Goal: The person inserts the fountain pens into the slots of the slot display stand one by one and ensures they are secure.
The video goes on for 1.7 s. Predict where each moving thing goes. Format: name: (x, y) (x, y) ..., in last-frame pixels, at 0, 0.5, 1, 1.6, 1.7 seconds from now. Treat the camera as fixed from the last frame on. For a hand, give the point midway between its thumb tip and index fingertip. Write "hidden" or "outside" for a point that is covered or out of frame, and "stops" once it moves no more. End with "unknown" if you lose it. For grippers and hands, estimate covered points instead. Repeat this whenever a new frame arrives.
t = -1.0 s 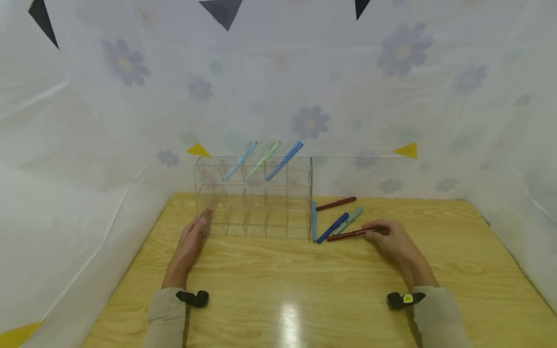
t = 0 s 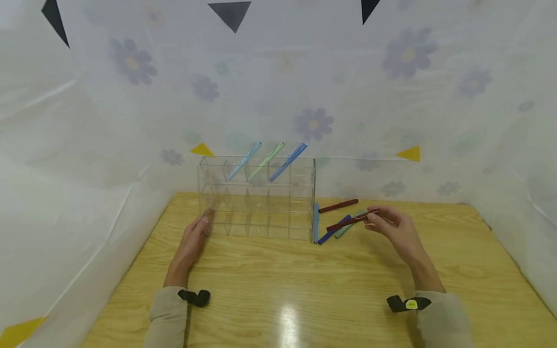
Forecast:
dark red fountain pen: (350, 221) (343, 208) (326, 198) (300, 183) (295, 181)
right hand: (371, 214) (365, 197) (349, 181) (323, 168) (319, 165)

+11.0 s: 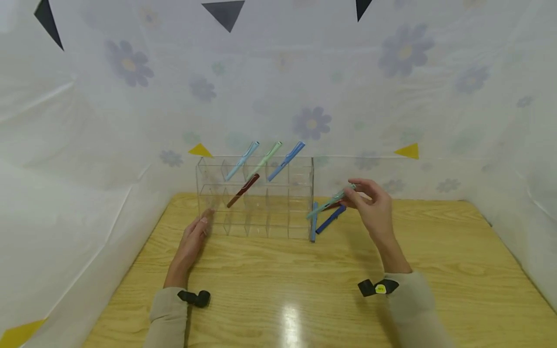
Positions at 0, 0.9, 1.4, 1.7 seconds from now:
gray-green fountain pen: (331, 202) (300, 180) (283, 173) (275, 178)
right hand: (351, 187) (319, 165) (299, 160) (289, 164)

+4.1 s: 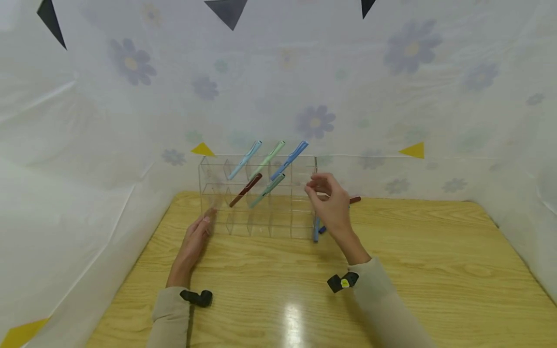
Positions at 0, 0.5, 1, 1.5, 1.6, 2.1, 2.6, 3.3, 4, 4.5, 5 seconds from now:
dark blue fountain pen: (323, 230) (323, 230) (323, 230) (323, 230) (323, 230) (332, 220) (336, 224) (344, 220) (348, 208) (350, 204) (336, 194)
right hand: (310, 183) (333, 194) (347, 200) (347, 208) (346, 210) (343, 214) (349, 219) (360, 217) (363, 201) (366, 188) (354, 177)

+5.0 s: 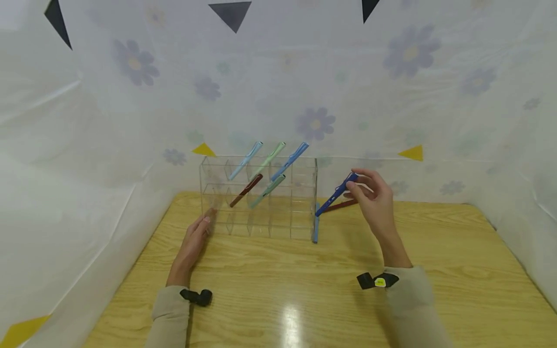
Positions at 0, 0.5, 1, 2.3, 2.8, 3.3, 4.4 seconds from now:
dark blue fountain pen: (337, 193) (326, 183) (303, 176) (288, 191) stops
right hand: (354, 178) (343, 166) (320, 163) (301, 176) (306, 178) (311, 182) (323, 213)

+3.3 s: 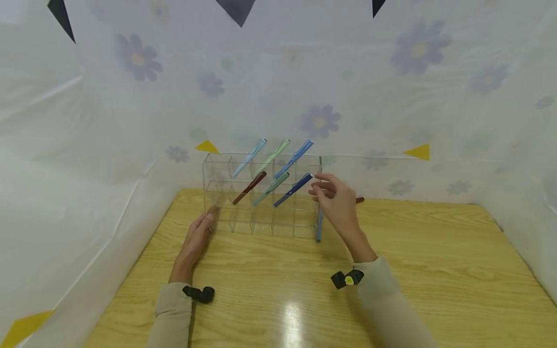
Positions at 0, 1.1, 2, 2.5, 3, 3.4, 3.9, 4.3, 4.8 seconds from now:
steel blue fountain pen: (319, 223) (319, 223) (326, 222) (335, 215) (347, 203) (342, 203) (329, 208) (320, 209) (291, 208)
right hand: (316, 181) (326, 212) (327, 222) (335, 211) (343, 196) (338, 193) (325, 196) (317, 192) (296, 184)

